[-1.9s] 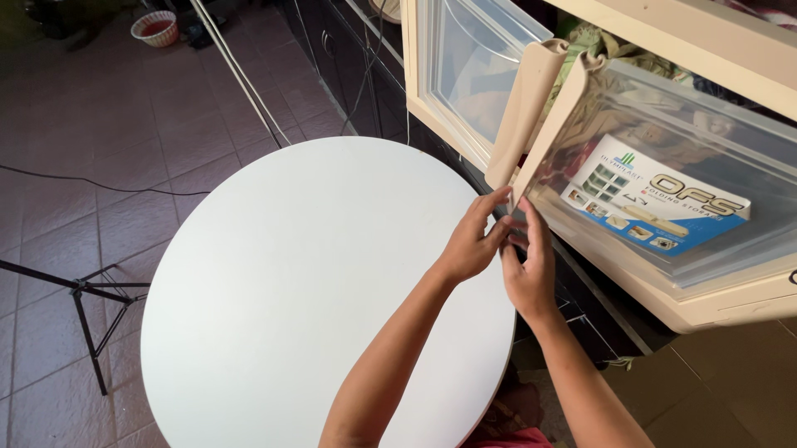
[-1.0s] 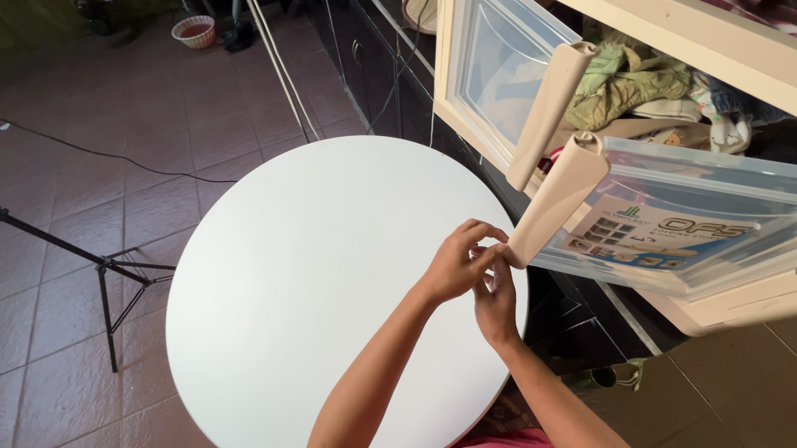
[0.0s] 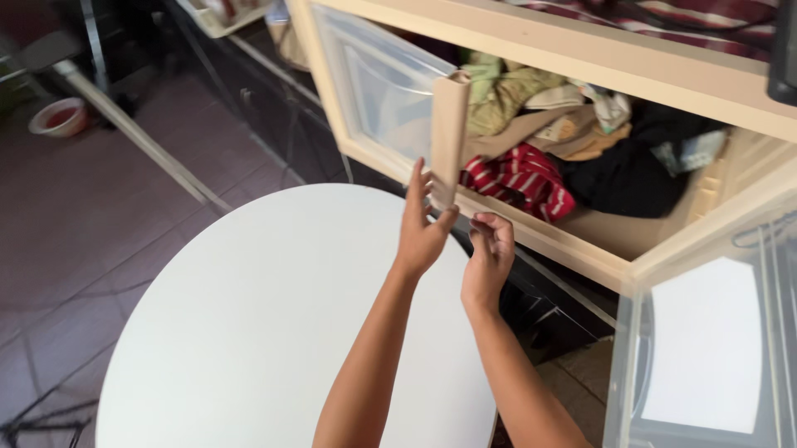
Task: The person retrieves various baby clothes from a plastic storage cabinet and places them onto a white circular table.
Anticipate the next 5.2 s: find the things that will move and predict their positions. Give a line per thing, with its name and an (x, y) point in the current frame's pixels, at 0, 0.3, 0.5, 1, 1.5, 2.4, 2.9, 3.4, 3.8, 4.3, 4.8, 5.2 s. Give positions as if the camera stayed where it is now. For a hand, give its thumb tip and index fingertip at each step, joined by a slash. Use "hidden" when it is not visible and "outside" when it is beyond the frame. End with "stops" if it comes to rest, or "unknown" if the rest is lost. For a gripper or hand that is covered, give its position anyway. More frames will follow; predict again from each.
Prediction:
clear cabinet door without label: (392, 100) (383, 72) (363, 62) (363, 56) (363, 56) (363, 56) (363, 56) (324, 100) (260, 127) stops
red and white striped onesie: (521, 178) (521, 178) (521, 178) (521, 178) (526, 157) (540, 162) (536, 205) (549, 206) (547, 200) (462, 205) (457, 239) (401, 306)
left hand: (454, 209)/(419, 159) (431, 207)/(420, 171) (403, 205)/(383, 179) (512, 203)/(517, 177) (515, 178)/(508, 159) (517, 199)/(533, 171) (489, 194)/(481, 157) (403, 209)/(369, 181) (475, 218)/(449, 171) (450, 202)/(455, 190) (389, 246)/(405, 234) (411, 334)/(372, 288)
right hand: (474, 227)/(478, 215) (513, 210)/(516, 201) (536, 201)/(539, 191) (546, 199)/(544, 192) (543, 205)/(539, 195) (555, 204)/(578, 172) (563, 216)/(563, 199) (571, 208)/(574, 190) (570, 204)/(572, 196) (512, 212)/(530, 176) (523, 220)/(515, 214) (412, 285)/(425, 272)

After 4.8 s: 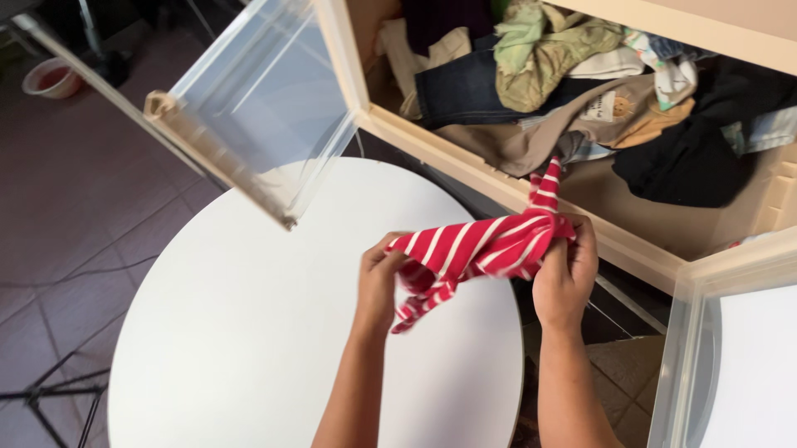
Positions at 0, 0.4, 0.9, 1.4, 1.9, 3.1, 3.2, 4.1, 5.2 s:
red and white striped onesie: (479, 249) (420, 332) (470, 353) (443, 323) (418, 305) (409, 307) (410, 304) (407, 320) (408, 322)
left hand: (405, 253)/(422, 240) (431, 355)/(391, 307) (411, 352)/(415, 323) (399, 293)/(408, 301) (411, 326)/(378, 297) (391, 306)/(381, 288) (394, 282)/(383, 255) (345, 333)/(347, 302) (355, 402)/(342, 396)
right hand: (554, 230)/(546, 224) (433, 302)/(449, 290) (530, 330)/(533, 282) (502, 266)/(510, 248) (446, 341)/(451, 304) (444, 352)/(439, 357) (446, 356)/(442, 361) (464, 376)/(442, 367) (432, 346)/(426, 307)

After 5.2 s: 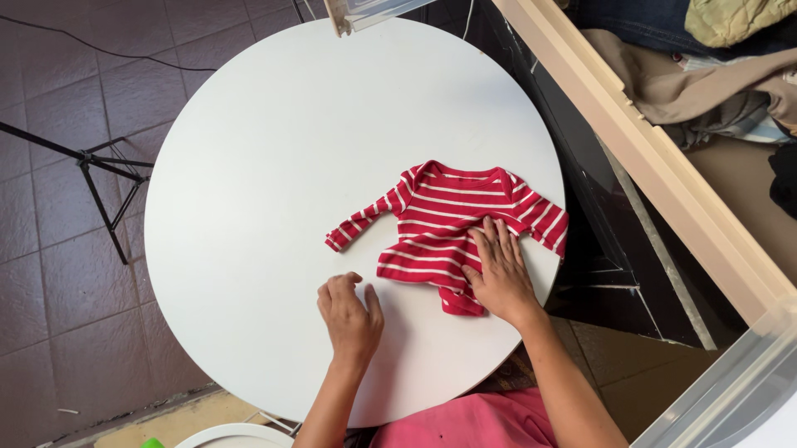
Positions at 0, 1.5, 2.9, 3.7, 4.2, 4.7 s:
red and white striped onesie: (451, 234) (428, 239) (347, 238) (243, 223) (235, 208) (235, 208)
left hand: (373, 288)/(362, 277) (456, 242)/(435, 197) (385, 208)/(368, 177) (298, 196)/(271, 179) (469, 151)/(474, 125) (667, 131)/(686, 93)
right hand: (463, 267)/(472, 228) (454, 290)/(464, 240) (482, 262)/(497, 222) (468, 267)/(468, 240) (619, 204)/(611, 196) (653, 189)/(653, 170)

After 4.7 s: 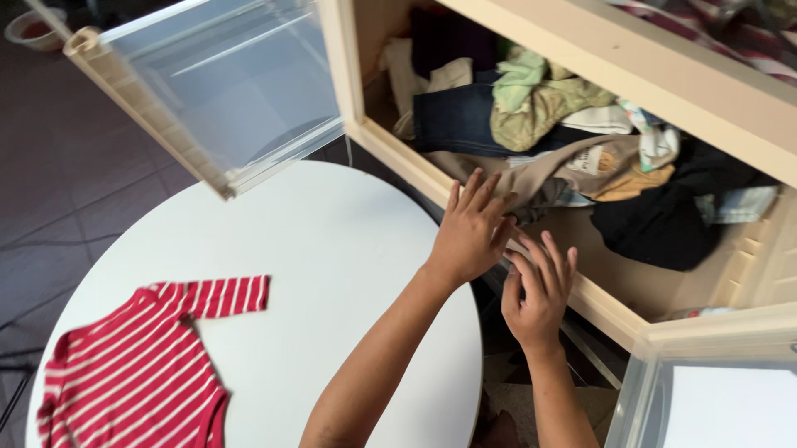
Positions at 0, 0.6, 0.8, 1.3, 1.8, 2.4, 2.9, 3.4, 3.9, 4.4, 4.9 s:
beige romper with yellow sleeves: (560, 168) (570, 169) (568, 169) (587, 162) (576, 174) (477, 221) (476, 297) (415, 351) (451, 339) (460, 327) (442, 325)
left hand: (510, 224)/(512, 195) (530, 222)/(535, 204) (527, 222)/(523, 207) (546, 232)/(545, 182) (531, 231)/(521, 168) (439, 268)/(434, 216) (437, 328)/(458, 332) (369, 315)/(386, 298) (445, 349)/(450, 337) (432, 351)/(446, 344) (442, 332)/(447, 314)
right hand: (517, 269)/(511, 254) (509, 255)/(513, 244) (507, 257)/(512, 252) (493, 254)/(523, 234) (502, 255)/(511, 245) (509, 254)/(520, 235) (510, 260)/(511, 256) (426, 356)/(428, 350) (451, 350)/(479, 321) (486, 334)/(474, 308) (476, 330)/(472, 312)

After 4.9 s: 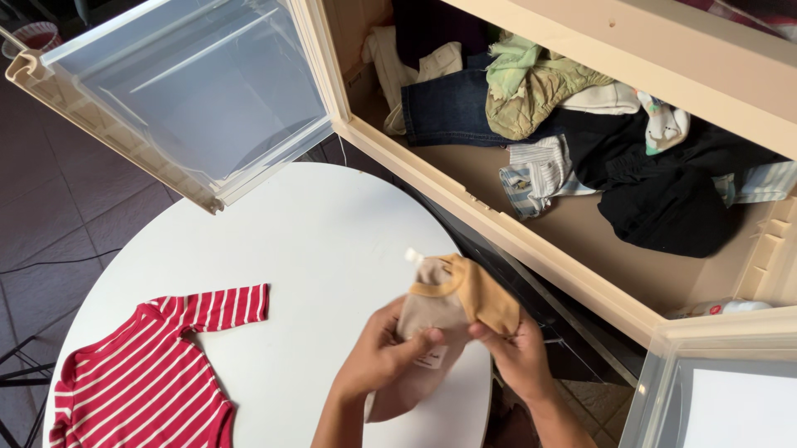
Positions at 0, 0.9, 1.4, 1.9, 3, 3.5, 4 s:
beige romper with yellow sleeves: (442, 326) (437, 367) (391, 310) (388, 308) (393, 341) (392, 350) (394, 354)
left hand: (442, 335)/(446, 315) (342, 315)/(334, 312) (358, 317)/(340, 283) (375, 341)/(370, 342) (385, 405)/(360, 397) (347, 408)/(346, 375) (393, 424)/(389, 418)
right hand: (478, 328)/(473, 308) (518, 343)/(489, 313) (424, 331)/(426, 307) (412, 356)/(409, 315) (406, 361)/(410, 320) (410, 355)/(411, 320) (413, 355)/(414, 323)

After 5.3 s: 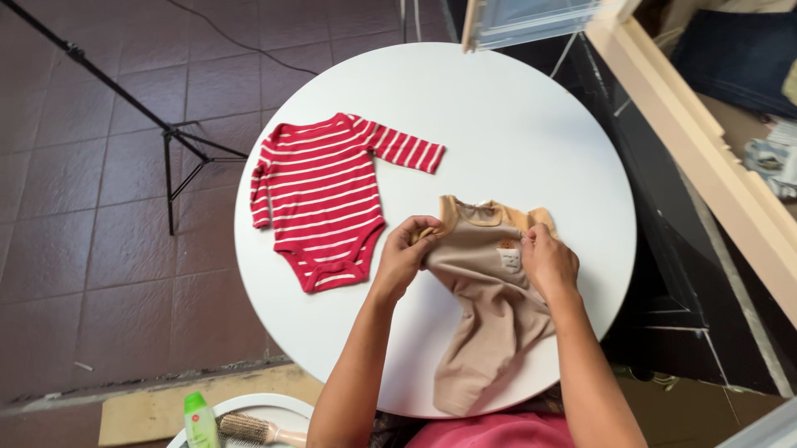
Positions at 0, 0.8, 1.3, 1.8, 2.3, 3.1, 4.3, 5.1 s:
beige romper with yellow sleeves: (488, 292) (320, 212) (325, 211) (327, 181) stops
light green baby garment: (791, 81) (791, 81) (791, 81) (791, 81) (791, 81) (771, 129) outside outside
black baby garment: outside outside outside outside outside outside outside (657, 181)
left hand: (435, 235)/(439, 226) (309, 213)/(294, 195) (329, 228)/(310, 207) (450, 192)/(450, 165) (749, 169)/(790, 139) (782, 211)/(793, 214) outside (654, 167)/(657, 150)
right hand: (524, 238)/(531, 235) (358, 235)/(354, 215) (402, 258)/(399, 236) (622, 230)/(614, 221) (742, 228)/(748, 209) (722, 228)/(734, 218) (715, 224)/(754, 211) (685, 249)/(766, 238)

